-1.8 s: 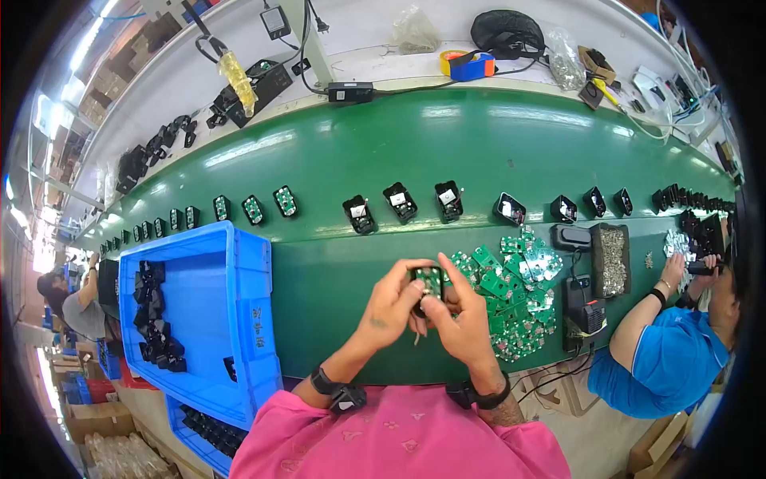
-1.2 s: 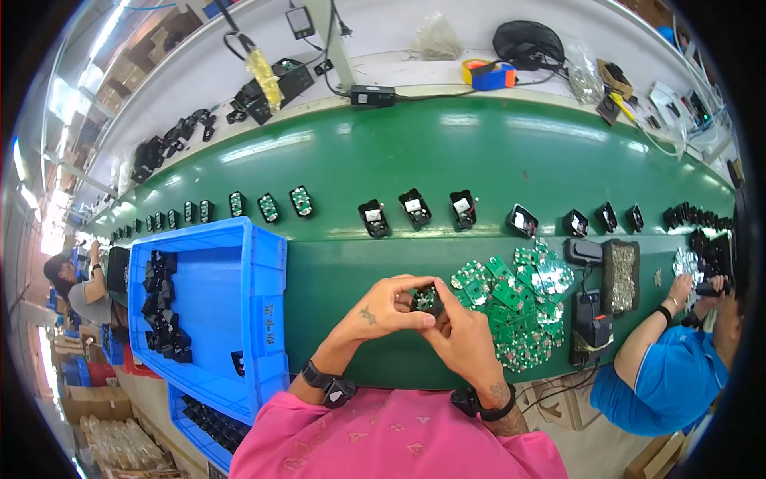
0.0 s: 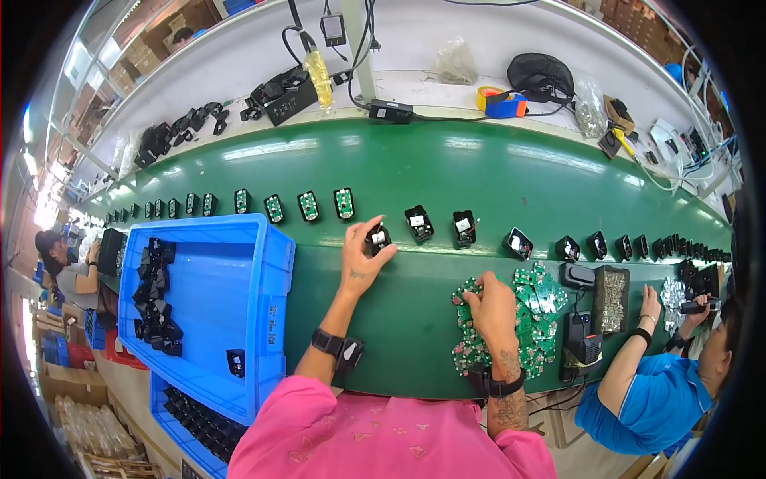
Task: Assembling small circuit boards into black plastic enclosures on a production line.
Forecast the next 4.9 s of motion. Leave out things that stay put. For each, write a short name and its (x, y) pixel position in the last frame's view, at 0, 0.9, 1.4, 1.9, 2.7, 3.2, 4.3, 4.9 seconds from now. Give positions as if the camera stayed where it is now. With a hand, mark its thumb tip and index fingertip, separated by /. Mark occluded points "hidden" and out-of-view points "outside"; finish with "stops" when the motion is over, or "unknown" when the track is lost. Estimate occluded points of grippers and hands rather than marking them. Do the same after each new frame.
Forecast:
black plastic enclosure: (377, 238) (438, 301) (448, 309) (440, 306) (443, 306) (441, 301) (441, 305) (432, 300)
green circuit board: hidden (440, 309) (462, 307) (446, 321) (443, 319) (446, 316) (447, 317) (423, 310)
left hand: (391, 249)/(378, 220) (434, 309)/(437, 304) (461, 333)/(456, 285) (437, 326)/(442, 290) (438, 326)/(447, 290) (436, 322)/(442, 284) (435, 326)/(447, 292) (425, 323)/(420, 281)
right hand: (467, 297)/(481, 287) (448, 316)/(451, 307) (468, 311)/(476, 304) (450, 324)/(461, 316) (452, 318)/(450, 313) (452, 325)/(454, 323) (447, 328)/(449, 328) (443, 308)/(448, 299)

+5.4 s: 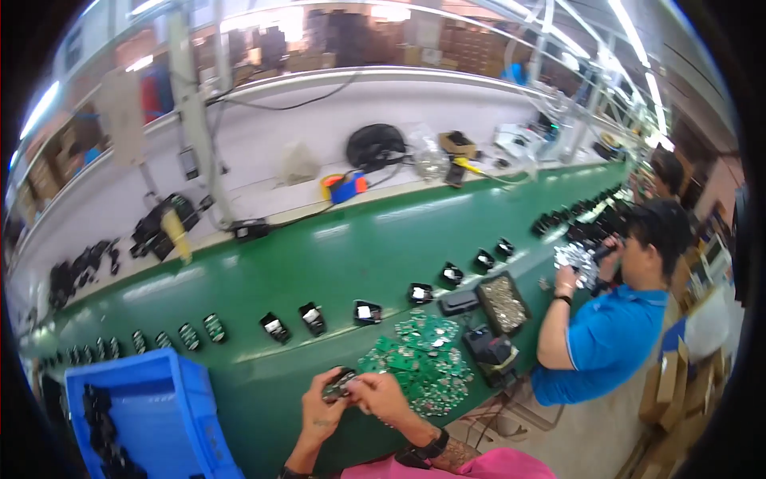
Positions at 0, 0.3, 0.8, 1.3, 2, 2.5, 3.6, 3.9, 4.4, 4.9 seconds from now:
black plastic enclosure: (339, 382) (348, 381) (347, 374) (345, 379) (350, 383) (349, 376) (225, 321) stops
green circuit board: (340, 388) (355, 393) (347, 379) (345, 381) (350, 382) hidden (225, 321) stops
black plastic enclosure: (275, 327) (275, 327) (275, 327) (275, 327) (275, 327) (275, 327) (275, 327) (261, 338) (315, 402) (355, 418)
green circuit board: hidden hidden hidden hidden hidden hidden hidden (373, 359) (362, 366) (368, 386)
left hand: (345, 395)/(332, 368) (350, 394)/(343, 369) (339, 390)/(334, 361) (337, 380)/(332, 367) (341, 384)/(341, 368) (345, 388)/(342, 375) (279, 340)/(242, 308) (281, 337)/(260, 316) (284, 390)/(300, 389) (371, 402)/(379, 418)
right hand: (349, 381)/(348, 393) (354, 387)/(362, 399) (354, 382)/(363, 392) (352, 385)/(361, 389) (353, 383)/(346, 359) (352, 383)/(346, 366) (383, 372)/(386, 351) (380, 367)/(376, 353) (365, 367)/(366, 356) (382, 394)/(380, 385)

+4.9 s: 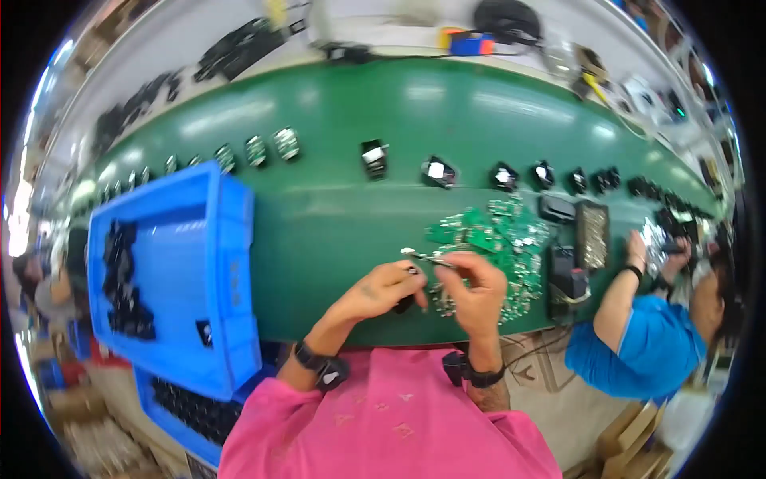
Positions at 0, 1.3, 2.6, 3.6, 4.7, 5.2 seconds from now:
black plastic enclosure: (406, 295) (377, 265) (376, 238) (396, 248) (364, 247) (376, 258)
green circuit board: (427, 257) (379, 283) (391, 252) (401, 262) (382, 251) (395, 263)
left hand: (423, 278)/(422, 300) (380, 284)/(385, 247) (375, 266)/(387, 234) (395, 280)/(407, 243) (377, 262)/(368, 234) (378, 279)/(372, 240)
right hand: (439, 273)/(442, 260) (401, 288)/(389, 276) (393, 270)/(397, 268) (407, 277)/(411, 277) (399, 258)/(400, 259) (403, 263)/(404, 258)

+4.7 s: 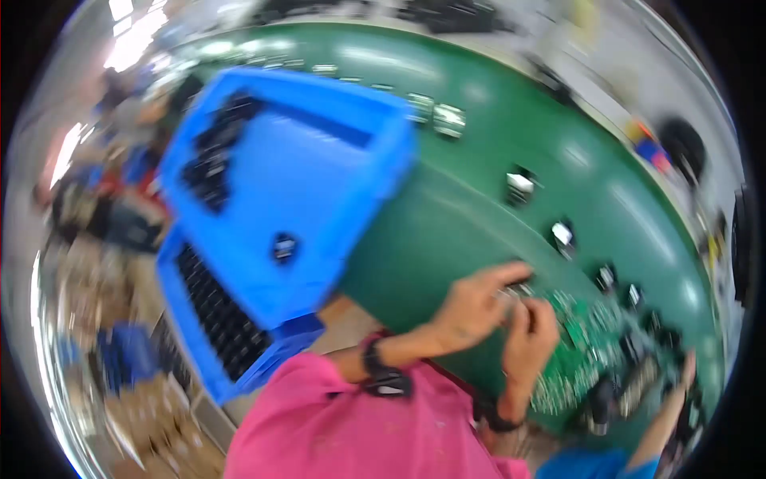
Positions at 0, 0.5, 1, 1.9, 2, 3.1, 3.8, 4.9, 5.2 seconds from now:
black plastic enclosure: (515, 280) (524, 299) (487, 288) (495, 291) (495, 291) (502, 302) (497, 317) (480, 296) (487, 299)
green circuit board: (518, 292) (523, 311) (496, 298) (498, 304) (498, 304) (503, 317) (494, 329) (492, 307) (491, 301)
left hand: (510, 298)/(522, 271) (505, 314)/(528, 282) (476, 309)/(499, 271) (492, 297)/(510, 268) (492, 297)/(510, 269) (493, 313)/(512, 287) (492, 321)/(513, 296) (486, 304)/(494, 287) (487, 303)/(495, 288)
right hand: (524, 307)/(522, 308) (525, 314)/(526, 310) (513, 298)/(510, 302) (505, 310)/(502, 318) (505, 311)/(502, 319) (513, 317)/(511, 324) (507, 324)/(500, 338) (489, 309)/(503, 289) (487, 304)/(502, 287)

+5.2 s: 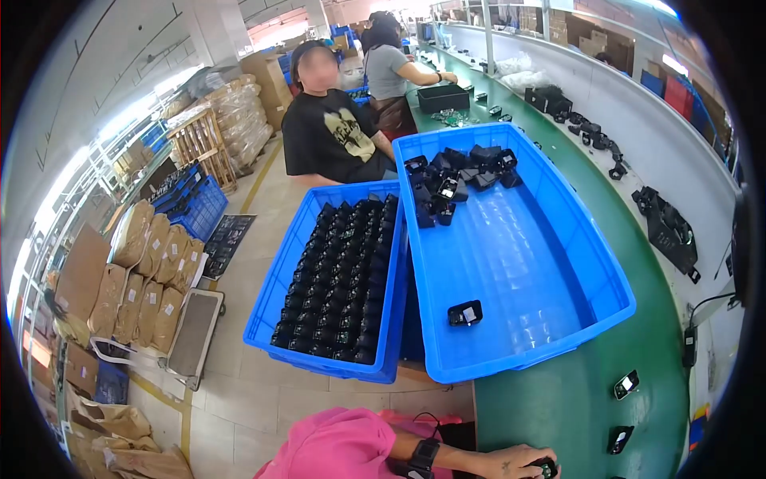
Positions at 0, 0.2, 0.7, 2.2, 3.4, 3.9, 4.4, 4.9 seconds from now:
green circuit board: (545, 472) (539, 472) (540, 472) (539, 472) (536, 474) (537, 471) outside outside
left hand: (542, 471)/(553, 464) (540, 471)/(547, 468) (541, 470)/(549, 466) (541, 473)/(550, 467) (536, 471)/(547, 468) (533, 470)/(554, 455) (530, 473)/(556, 456) outside/(549, 470)
right hand: (545, 473)/(558, 466) (544, 474)/(550, 468) (542, 473)/(550, 466) (543, 474)/(548, 466) (540, 475)/(545, 468) (536, 475)/(545, 471) outside outside

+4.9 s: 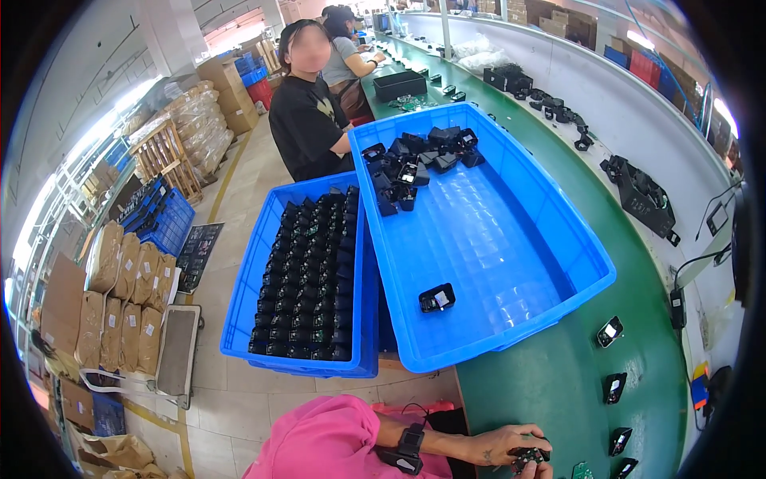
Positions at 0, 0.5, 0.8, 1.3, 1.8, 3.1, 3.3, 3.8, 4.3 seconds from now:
left hand: (518, 460)/(549, 446) (521, 461)/(549, 446) (521, 459)/(549, 444) (521, 454)/(549, 442) (523, 452)/(556, 432) (535, 451)/(551, 441) stops
right hand: (534, 462)/(533, 462) (536, 463)/(532, 462) (541, 462)/(537, 464) (532, 461)/(521, 475) (536, 458)/(526, 467) (543, 453)/(537, 462) (544, 451)/(541, 461) (546, 449)/(550, 442) (544, 451)/(547, 443)

